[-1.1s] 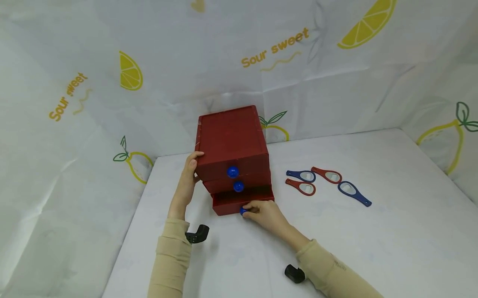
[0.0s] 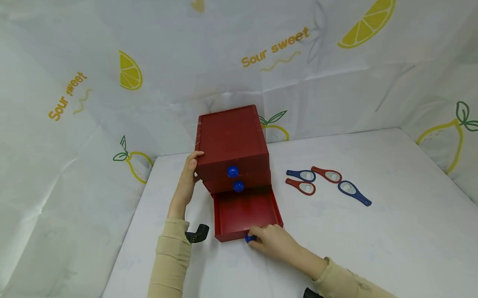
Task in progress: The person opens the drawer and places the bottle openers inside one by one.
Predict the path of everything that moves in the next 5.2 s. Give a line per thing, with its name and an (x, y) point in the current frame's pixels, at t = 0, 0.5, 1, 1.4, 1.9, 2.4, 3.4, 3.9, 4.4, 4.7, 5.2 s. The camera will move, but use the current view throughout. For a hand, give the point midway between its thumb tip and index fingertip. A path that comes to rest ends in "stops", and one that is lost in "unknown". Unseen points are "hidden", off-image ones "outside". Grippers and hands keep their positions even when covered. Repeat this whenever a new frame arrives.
red bottle opener: (302, 186) (302, 186) (302, 186) (302, 186) (302, 186) (302, 186) (302, 186) (301, 187) (307, 189) (301, 192) (267, 205)
right hand: (254, 243) (254, 245) (253, 243) (259, 227) (288, 191) (308, 184) (315, 189) (315, 190) (320, 193) (315, 197) (280, 209)

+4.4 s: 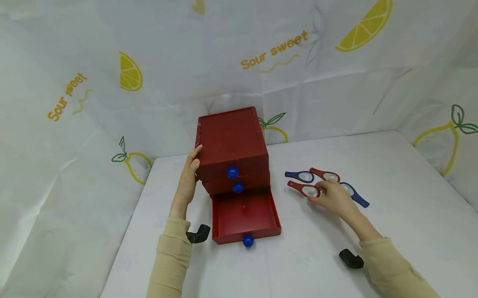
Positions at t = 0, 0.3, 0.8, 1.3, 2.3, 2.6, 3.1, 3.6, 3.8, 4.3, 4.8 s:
red bottle opener: (305, 190) (300, 193) (266, 205) (241, 217) (236, 225) stops
right hand: (319, 194) (314, 198) (279, 209) (252, 217) (248, 224) (248, 223) (250, 211) (285, 193) (307, 190) (353, 188) (367, 200)

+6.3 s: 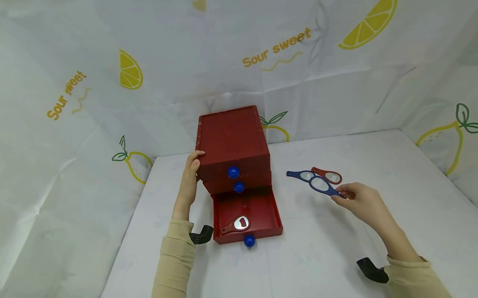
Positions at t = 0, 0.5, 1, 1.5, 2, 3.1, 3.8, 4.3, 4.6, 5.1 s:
blue bottle opener: (326, 188) (285, 199) (261, 206) (259, 209) (261, 212) stops
right hand: (341, 197) (300, 206) (274, 211) (271, 214) (273, 216) (270, 216) (276, 204) (305, 181) (311, 178) (314, 177)

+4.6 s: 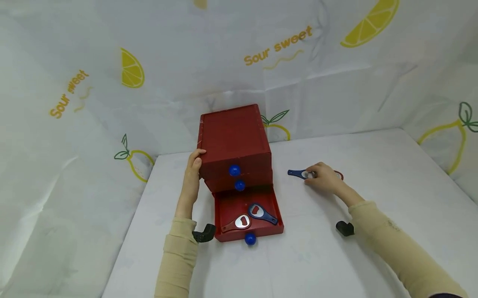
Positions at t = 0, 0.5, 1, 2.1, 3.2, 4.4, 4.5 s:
blue bottle opener: (303, 174) (304, 174) (308, 174) (254, 208) (235, 209) stops
right hand: (312, 177) (315, 176) (319, 177) (262, 211) (243, 205) (282, 191) (296, 185)

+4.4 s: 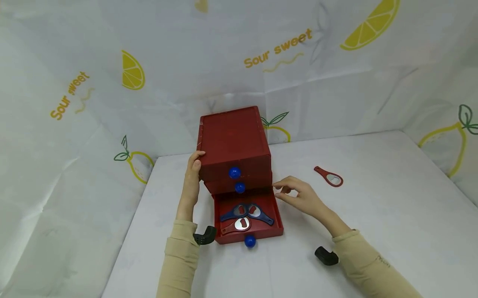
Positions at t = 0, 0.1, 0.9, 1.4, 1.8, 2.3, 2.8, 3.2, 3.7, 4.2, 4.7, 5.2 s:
red bottle opener: (330, 177) (330, 177) (330, 177) (329, 178) (331, 181) (316, 187) (289, 203) (269, 210) (257, 211) stops
right hand: (282, 193) (295, 187) (335, 179) (341, 183) (342, 188) (328, 194) (302, 208) (280, 214) (269, 214) (269, 218) (268, 216) (260, 237)

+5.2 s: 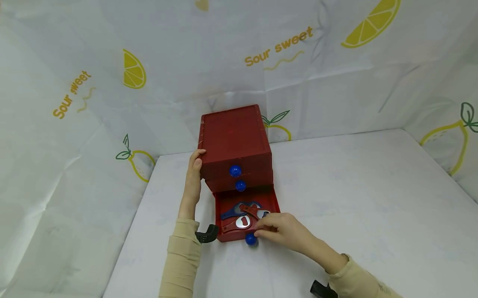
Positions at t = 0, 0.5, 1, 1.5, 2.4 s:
red drawer with blue knob: (249, 219) (249, 219) (249, 218) (244, 208) (242, 195)
right hand: (261, 235) (254, 249) (253, 242) (248, 219) (248, 199)

